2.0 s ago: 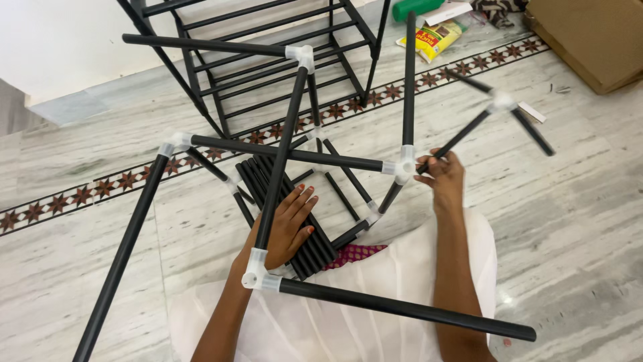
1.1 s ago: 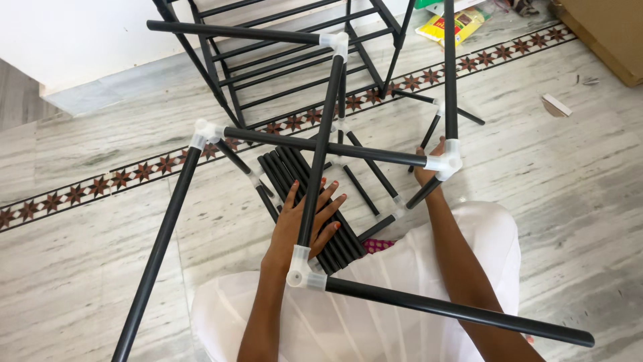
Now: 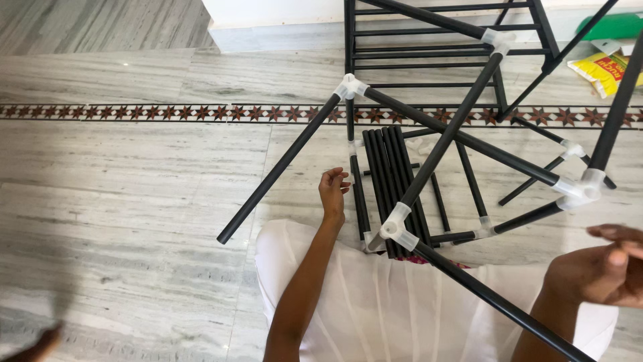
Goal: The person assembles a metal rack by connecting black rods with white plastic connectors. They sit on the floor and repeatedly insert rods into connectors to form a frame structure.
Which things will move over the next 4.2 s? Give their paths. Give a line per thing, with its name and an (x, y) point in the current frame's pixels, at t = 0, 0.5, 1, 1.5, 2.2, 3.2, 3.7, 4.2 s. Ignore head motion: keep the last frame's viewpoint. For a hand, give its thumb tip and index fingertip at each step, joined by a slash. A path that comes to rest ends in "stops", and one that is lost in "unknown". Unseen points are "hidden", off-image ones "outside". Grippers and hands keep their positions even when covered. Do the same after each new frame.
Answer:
bundle of loose black rods: (394, 186) (401, 187) (400, 185) (406, 177) (420, 182) (395, 171) (418, 179) (393, 171)
partly built rack frame with white connectors: (442, 151) (442, 151) (457, 156) (452, 147) (455, 151) (441, 148) (445, 149) (439, 147)
left hand: (340, 176)/(342, 170) (357, 175)/(346, 157) (371, 176)/(358, 155) (367, 169)/(363, 154) (364, 168)/(354, 147) stops
right hand: (624, 245)/(615, 239) (381, 200)/(390, 173) (372, 194)/(382, 162) (390, 186)/(407, 152) (412, 183)/(431, 151) (371, 193)/(382, 160) (413, 184)/(423, 152) (363, 194)/(373, 161)

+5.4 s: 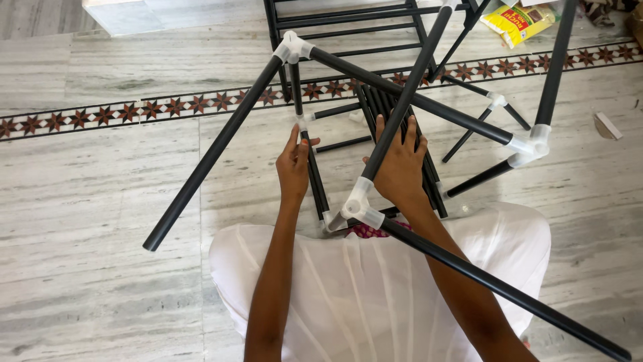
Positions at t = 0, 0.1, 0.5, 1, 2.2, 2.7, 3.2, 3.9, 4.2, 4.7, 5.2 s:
bundle of loose black rods: (397, 146) (399, 142) (390, 142) (376, 149) (370, 159) (373, 156) (364, 154) (360, 157) (362, 154) (356, 141) (360, 158)
partly built rack frame with white connectors: (397, 121) (399, 111) (402, 117) (406, 118) (400, 115) (409, 97) stops
left hand: (306, 146)/(294, 124) (309, 144)/(296, 114) (307, 206)/(308, 176) (330, 199)/(331, 182) (326, 209)/(320, 171) (331, 208)/(305, 197) (362, 195)/(353, 177) (363, 181)/(346, 169) (358, 176)/(353, 171) (360, 164)/(356, 154) (358, 176)/(357, 170)
right hand: (365, 161)/(382, 118) (366, 159)/(383, 116) (382, 149)/(383, 117) (387, 147)/(383, 121) (383, 161)/(378, 144) (383, 232)/(379, 213) (385, 167)/(396, 154) (363, 172)/(380, 165) (363, 167)/(369, 168) (362, 158)/(359, 161) (367, 178)/(370, 163)

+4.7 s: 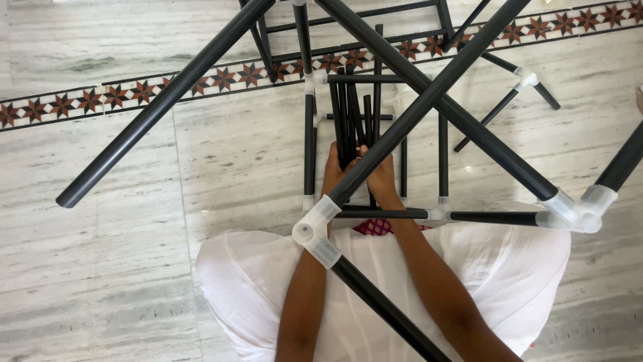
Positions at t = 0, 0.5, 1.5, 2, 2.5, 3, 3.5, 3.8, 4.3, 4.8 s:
bundle of loose black rods: (354, 131) (359, 146) (365, 173) (376, 141) (378, 120) (383, 127) (367, 127) (373, 122) (372, 124) (384, 118)
left hand: (359, 154)/(354, 142) (357, 164)/(356, 155) (362, 191)/(354, 175) (368, 161)/(363, 141) (358, 134)/(351, 124) (357, 142)/(356, 139) (354, 142)/(352, 128) (356, 143)/(354, 127) (359, 145)/(356, 128) (361, 148)/(357, 130)
right hand: (361, 147)/(358, 149) (367, 168)/(370, 150) (356, 199)/(360, 183) (366, 157)/(374, 140) (363, 129)/(364, 122) (362, 138)/(368, 122) (357, 137)/(363, 120) (364, 136)/(368, 118) (352, 144)/(362, 128) (357, 135)/(371, 118)

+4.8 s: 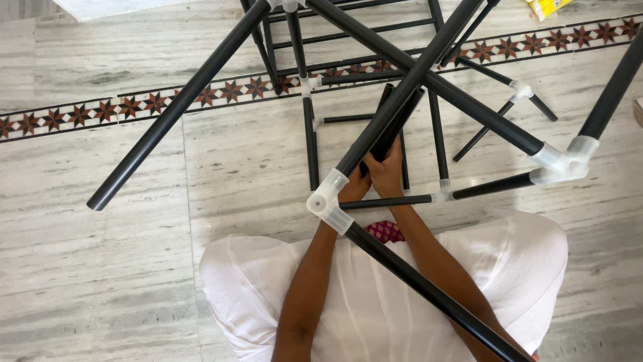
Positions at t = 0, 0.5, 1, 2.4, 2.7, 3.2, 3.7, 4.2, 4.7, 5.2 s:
bundle of loose black rods: (388, 133) (378, 167) (404, 156) (368, 229) (365, 204) (372, 201) (373, 208) (446, 358) (490, 221) (444, 159)
partly built rack frame with white connectors: (408, 99) (408, 99) (408, 99) (408, 99) (408, 99) (408, 99) (381, 100) (375, 100) (306, 109) (326, 123)
left hand: (367, 162)/(363, 145) (363, 165)/(357, 148) (374, 163)/(366, 141) (351, 174)/(356, 174) (360, 174)/(360, 169) (364, 177)/(354, 166) (359, 181)/(351, 176) (352, 199)/(347, 186) (325, 184)/(309, 170) (393, 194)/(392, 177)
right hand: (363, 149)/(375, 133) (347, 163)/(352, 156) (358, 153)/(359, 151) (346, 207)/(350, 182) (354, 214)/(360, 187) (358, 197)/(367, 178) (359, 201)/(366, 184) (465, 279)/(458, 259) (484, 191)/(482, 176) (432, 175)/(445, 157)

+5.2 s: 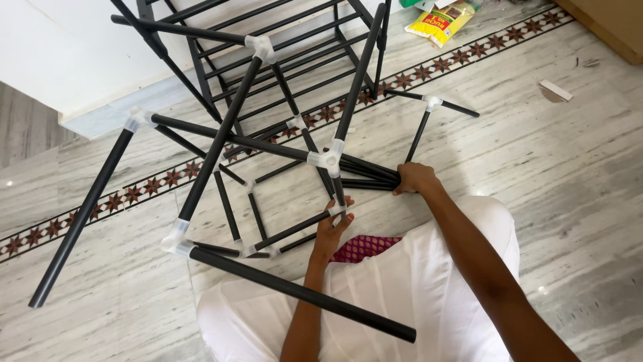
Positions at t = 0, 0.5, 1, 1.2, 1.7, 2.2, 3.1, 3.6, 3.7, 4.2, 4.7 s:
bundle of loose black rods: (370, 173) (379, 183) stops
partly built rack frame with white connectors: (251, 161) (241, 168) (228, 178) (229, 175) (231, 183) (257, 192) (265, 193) stops
white plastic connector: hidden hidden hidden hidden hidden hidden hidden hidden hidden (369, 152) (417, 167)
left hand: (352, 215)/(350, 202) (339, 228)/(347, 216) (325, 219)/(341, 206) (337, 226)/(345, 208) (333, 218)/(344, 209) (365, 237)/(375, 236) (354, 241)/(335, 210) (373, 245)/(346, 212) (371, 243)/(339, 213) (359, 239)/(336, 210) (339, 256)/(326, 244)
right hand: (395, 195)/(403, 178) (426, 112)/(437, 99) (335, 155)/(333, 133) (336, 152)/(333, 135) (370, 149)/(365, 145) (383, 145)/(379, 142) (367, 145)/(359, 137) (334, 140)/(333, 123) (333, 138)/(333, 119) (355, 156)/(373, 146) (421, 156)/(419, 156)

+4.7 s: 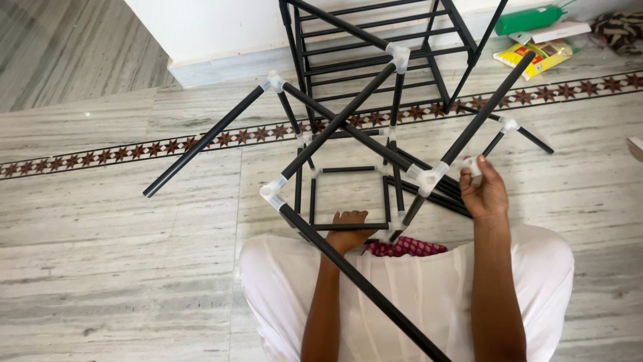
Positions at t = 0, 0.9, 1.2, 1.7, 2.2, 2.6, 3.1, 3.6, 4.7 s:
partly built rack frame with white connectors: (344, 151) (348, 137) (336, 127) (336, 128) (335, 132) (330, 135) (327, 139) (335, 132) (326, 135)
white plastic connector: (472, 168) (456, 238) (480, 269) (489, 313) (461, 338) (456, 338) (461, 336) (472, 338) (475, 327)
left hand: (372, 233)/(361, 220) (400, 307)/(409, 294) (387, 274)/(391, 260) (401, 304)/(410, 284) (411, 313)/(413, 289) (415, 313)/(412, 292) (397, 291)/(406, 272) (330, 234)/(358, 239) (339, 256)/(342, 230)
right hand: (480, 157)/(477, 158) (475, 238)/(456, 199) (481, 267)/(485, 249) (465, 317)/(489, 297) (442, 334)/(469, 330) (437, 336)/(458, 329) (441, 326)/(470, 328) (449, 337)/(480, 330) (450, 334)/(482, 314)

